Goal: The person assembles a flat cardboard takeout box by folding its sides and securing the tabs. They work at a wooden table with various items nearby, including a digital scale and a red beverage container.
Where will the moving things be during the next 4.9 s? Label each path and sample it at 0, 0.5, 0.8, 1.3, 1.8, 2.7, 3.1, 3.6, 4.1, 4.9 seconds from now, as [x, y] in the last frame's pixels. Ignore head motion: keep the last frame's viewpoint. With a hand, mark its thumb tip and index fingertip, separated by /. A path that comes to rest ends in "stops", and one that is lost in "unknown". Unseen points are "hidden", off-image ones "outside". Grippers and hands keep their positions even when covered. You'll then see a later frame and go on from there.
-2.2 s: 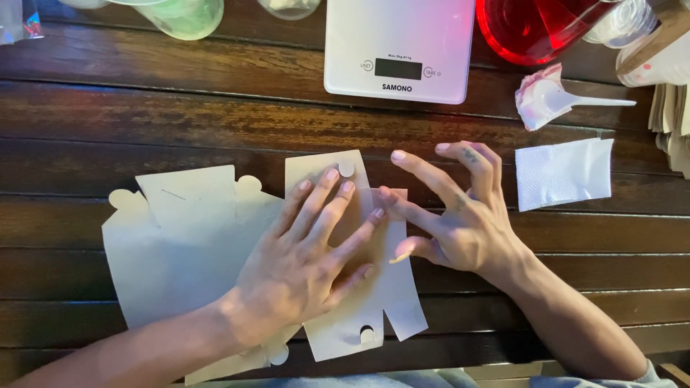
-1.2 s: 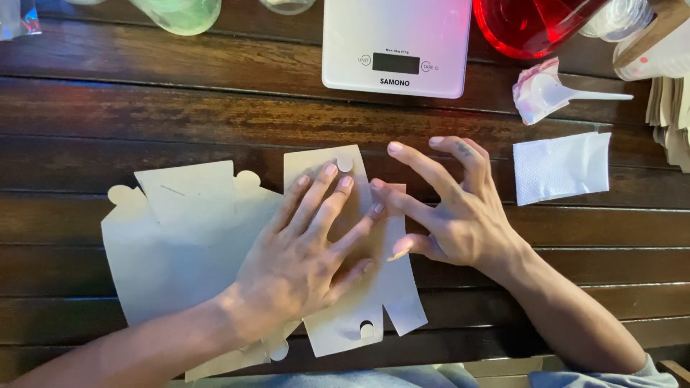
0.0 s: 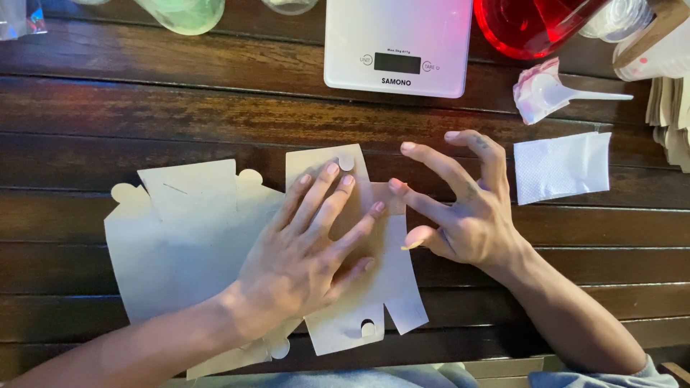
flat cardboard takeout box: [268, 260] [268, 260] [268, 260] [267, 260] [264, 264] [259, 267] [248, 260] [244, 266] [244, 259] [246, 259]
left hand: [376, 259]/[382, 206] [375, 263]/[383, 206] [377, 258]/[383, 206] [373, 260]/[382, 207] [332, 220]/[323, 162] [363, 275]/[359, 201] [380, 317]/[370, 217] [376, 304]/[355, 235] [373, 305]/[369, 223] [322, 242]/[347, 211]
right hand: [408, 246]/[393, 189] [407, 260]/[390, 177] [396, 252]/[383, 188] [416, 249]/[405, 188] [414, 246]/[422, 193] [388, 262]/[378, 193] [392, 274]/[379, 195] [315, 293]/[284, 195] [314, 285]/[292, 186] [370, 184]/[356, 173]

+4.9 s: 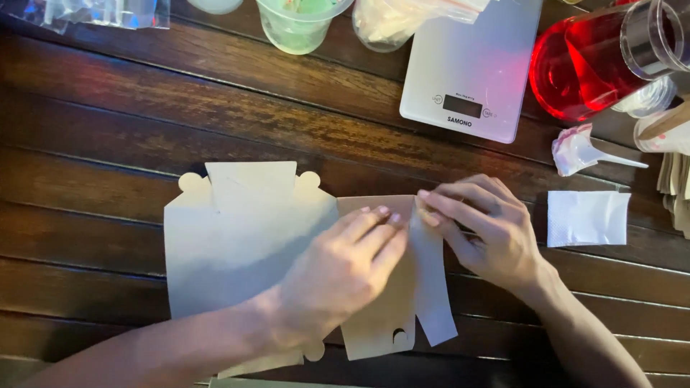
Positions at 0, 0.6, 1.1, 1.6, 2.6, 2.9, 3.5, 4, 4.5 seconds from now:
flat cardboard takeout box: [306, 264] [315, 258] [319, 265] [322, 270] [318, 266] [317, 268] [313, 285] [312, 284] [313, 261]
left hand: [377, 258]/[407, 232] [373, 234]/[406, 191] [374, 223]/[391, 193] [382, 232]/[360, 196] [348, 239]/[398, 192] [355, 238]/[385, 195] [321, 239]/[339, 218] [347, 255]/[318, 235] [376, 219]/[344, 201]
right hand: [433, 210]/[422, 199] [437, 223]/[413, 208] [432, 230]/[414, 218] [428, 226]/[408, 195] [429, 217]/[414, 203] [432, 216]/[412, 200] [433, 221]/[409, 207] [428, 221]/[408, 208] [436, 216]/[423, 202]

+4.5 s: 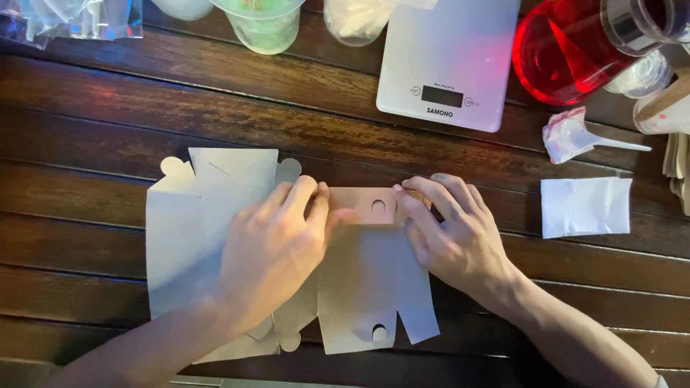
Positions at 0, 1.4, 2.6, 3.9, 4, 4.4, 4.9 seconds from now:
left hand: [350, 212]/[320, 195] [319, 203]/[337, 193] [328, 213]/[339, 192] [341, 231]/[365, 187] [342, 228]/[360, 186] [328, 219]/[338, 186] [331, 221]/[335, 189]
right hand: [417, 207]/[401, 192] [370, 250]/[379, 188] [367, 247]/[384, 187] [365, 241]/[384, 186] [365, 239]/[385, 186] [367, 242]/[398, 190] [368, 244]/[392, 184]

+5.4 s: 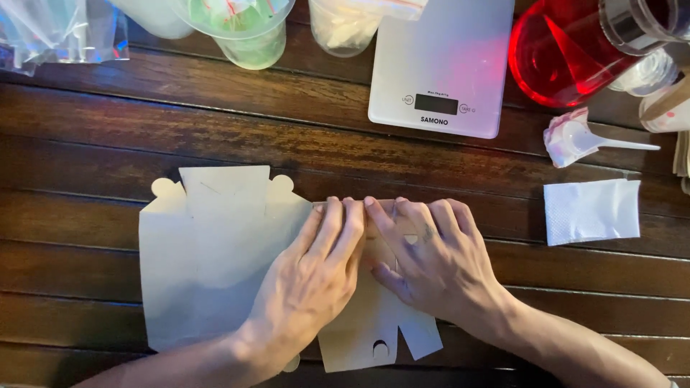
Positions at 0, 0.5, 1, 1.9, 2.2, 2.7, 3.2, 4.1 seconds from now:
flat cardboard takeout box: [287, 269] [285, 267] [289, 279] [287, 274] [284, 270] [285, 276] [303, 263] [320, 263]
left hand: [354, 250]/[361, 205] [354, 251]/[353, 201] [329, 250]/[321, 199] [340, 251]/[353, 201] [347, 254]/[348, 198] [326, 256]/[321, 203] [288, 221]/[289, 169] [332, 219]/[334, 205]
right hand: [374, 257]/[371, 200] [365, 256]/[375, 198] [358, 260]/[395, 202] [368, 253]/[367, 201] [362, 255]/[377, 199] [357, 262]/[392, 202] [382, 246]/[408, 189] [398, 208]/[406, 206]

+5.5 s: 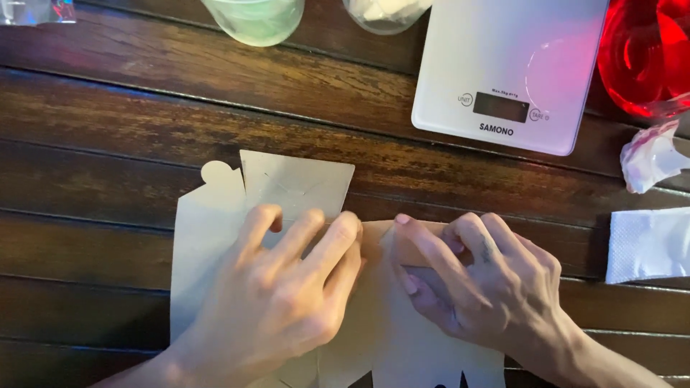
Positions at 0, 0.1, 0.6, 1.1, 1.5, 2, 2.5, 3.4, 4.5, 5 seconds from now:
flat cardboard takeout box: [336, 293] [338, 294] [342, 302] [349, 310] [351, 315] [346, 306] [341, 305] [351, 304] [344, 307] [349, 301]
left hand: [349, 240]/[341, 245] [351, 244]/[350, 236] [354, 261]/[370, 229] [333, 261]/[334, 275] [349, 265]/[342, 240] [352, 270]/[381, 223] [340, 268]/[350, 247] [349, 274]/[389, 223] [321, 270]/[337, 251] [335, 275]/[394, 219]
right hand: [407, 265]/[402, 220] [404, 265]/[399, 221] [403, 269]/[403, 220] [401, 274]/[402, 233] [402, 281]/[401, 232] [402, 285]/[398, 224] [399, 283]/[394, 224] [401, 284]/[442, 255] [399, 280]/[408, 222] [400, 275]/[441, 263]

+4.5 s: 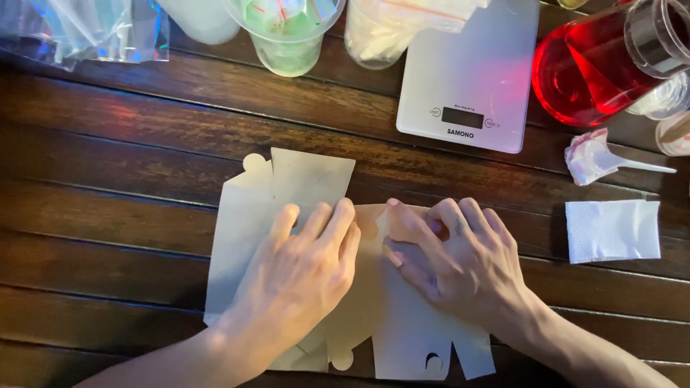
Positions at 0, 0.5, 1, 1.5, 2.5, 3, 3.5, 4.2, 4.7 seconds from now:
flat cardboard takeout box: [347, 269] [351, 266] [350, 271] [351, 268] [359, 270] [361, 276] [372, 271] [367, 266] [367, 267]
left hand: [329, 238]/[341, 225] [339, 251]/[385, 202] [333, 239]/[355, 214] [330, 223]/[342, 210] [342, 219]/[348, 190] [347, 206]/[347, 179] [325, 215]/[364, 191] [332, 220]/[368, 191] [317, 218]/[329, 192]
right hand: [391, 249]/[396, 202] [391, 242]/[422, 232] [393, 248]/[415, 222] [390, 250]/[417, 222] [391, 253]/[418, 220] [401, 267]/[432, 222] [409, 238]/[414, 194] [411, 282]/[398, 210] [401, 271]/[397, 211]

